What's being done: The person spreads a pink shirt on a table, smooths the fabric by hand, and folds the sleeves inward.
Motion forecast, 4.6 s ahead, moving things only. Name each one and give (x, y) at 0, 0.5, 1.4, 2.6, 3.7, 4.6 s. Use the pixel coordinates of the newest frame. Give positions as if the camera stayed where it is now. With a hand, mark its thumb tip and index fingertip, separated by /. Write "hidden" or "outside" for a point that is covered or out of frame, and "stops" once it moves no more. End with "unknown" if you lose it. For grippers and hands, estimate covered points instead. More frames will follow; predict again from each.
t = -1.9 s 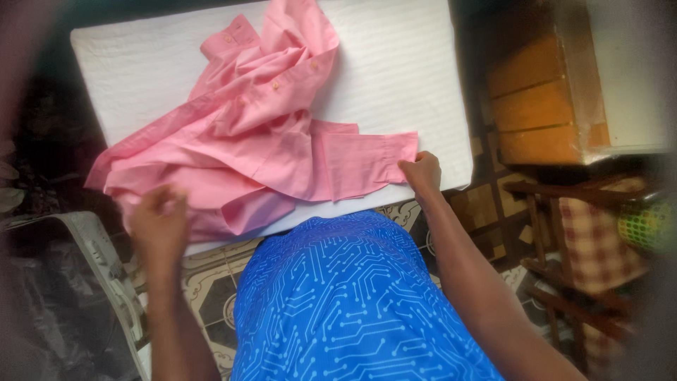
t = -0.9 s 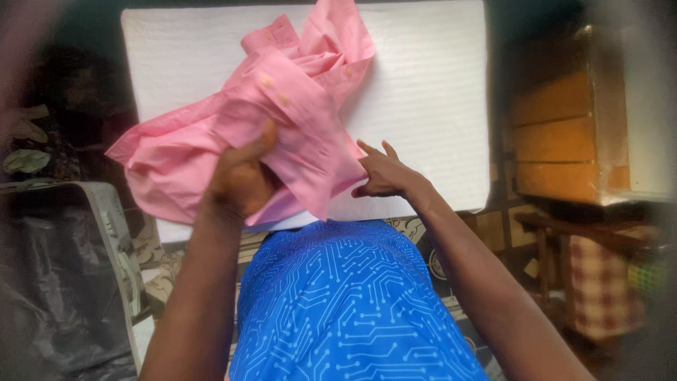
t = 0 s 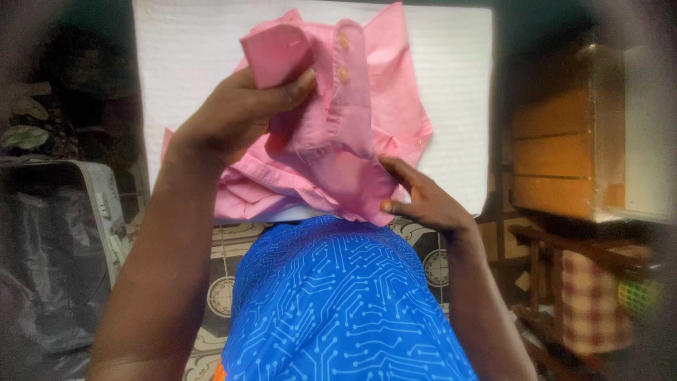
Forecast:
left hand: (308, 85)/(316, 81) (309, 137)/(303, 113) (334, 149)/(332, 149) (323, 155)/(332, 162) (337, 154)/(335, 149) (339, 161)/(341, 149)
right hand: (376, 210)/(378, 168) (343, 149)/(340, 139) (353, 153)/(352, 141) (340, 164)/(339, 158) (346, 157)/(348, 150) (340, 158)/(350, 146)

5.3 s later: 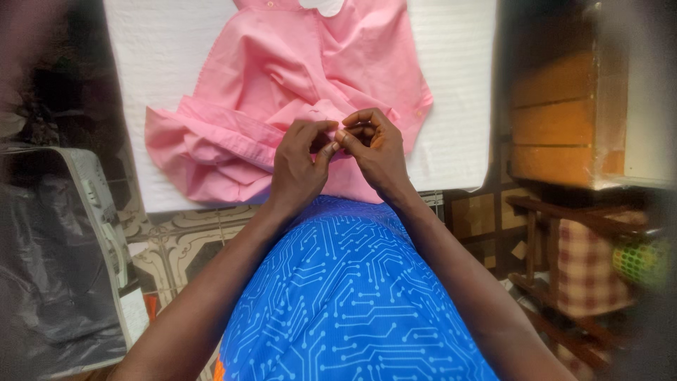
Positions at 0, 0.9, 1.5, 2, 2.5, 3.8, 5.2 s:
left hand: (334, 144)/(333, 123) (314, 123)/(304, 110) (297, 116)/(301, 115) (295, 101)/(316, 91) (318, 123)/(309, 109) (323, 128)/(326, 124) (319, 126)/(322, 130)
right hand: (341, 132)/(346, 123) (346, 133)/(354, 121) (339, 162)/(341, 151) (360, 143)/(369, 129) (355, 132)/(355, 122) (351, 133)/(352, 126) (331, 131)/(338, 128)

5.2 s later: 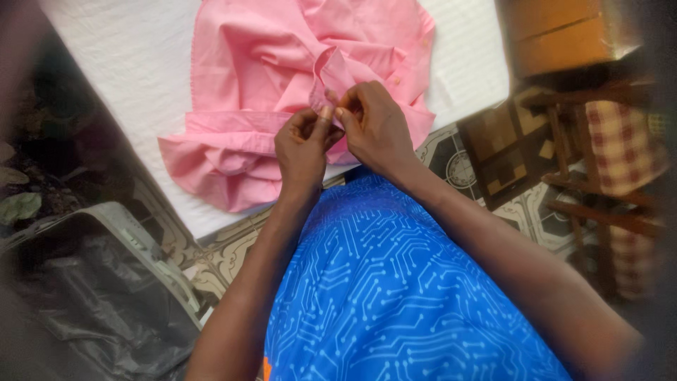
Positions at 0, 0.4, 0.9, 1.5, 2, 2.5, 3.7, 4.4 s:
pink long-sleeved shirt: (294, 85) (301, 77) (331, 38) (333, 22) (331, 44) (318, 50) (322, 53) (332, 64)
left hand: (326, 109)/(328, 111) (324, 81)/(331, 83) (344, 32)/(347, 31) (354, 32)/(355, 29) (349, 41)/(359, 40) (348, 51)/(351, 55) (342, 48)/(364, 60) (353, 58)/(364, 54)
right hand: (339, 110)/(346, 105) (348, 81)/(347, 86) (361, 32)/(358, 41) (372, 21)/(367, 34) (368, 43)/(365, 32) (360, 56)/(361, 53) (370, 53)/(376, 48) (371, 59)/(372, 54)

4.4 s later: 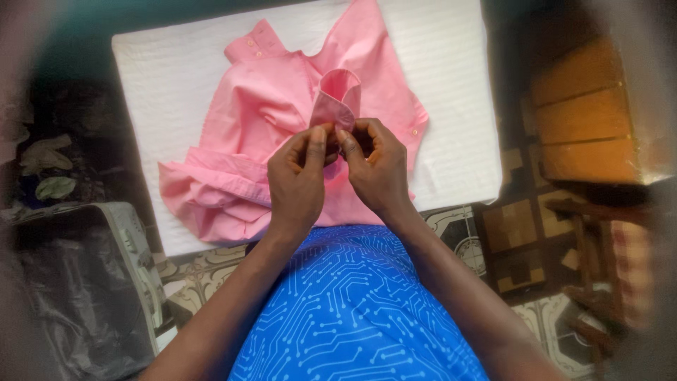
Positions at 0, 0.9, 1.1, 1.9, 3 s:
left hand: (317, 131)/(334, 127) (321, 142)/(317, 131) (335, 144)/(328, 127) (327, 140)/(329, 136) (326, 135)/(327, 142)
right hand: (340, 133)/(344, 128) (341, 139)/(338, 144) (333, 154)/(330, 144) (340, 136)/(339, 137) (334, 151)/(335, 152)

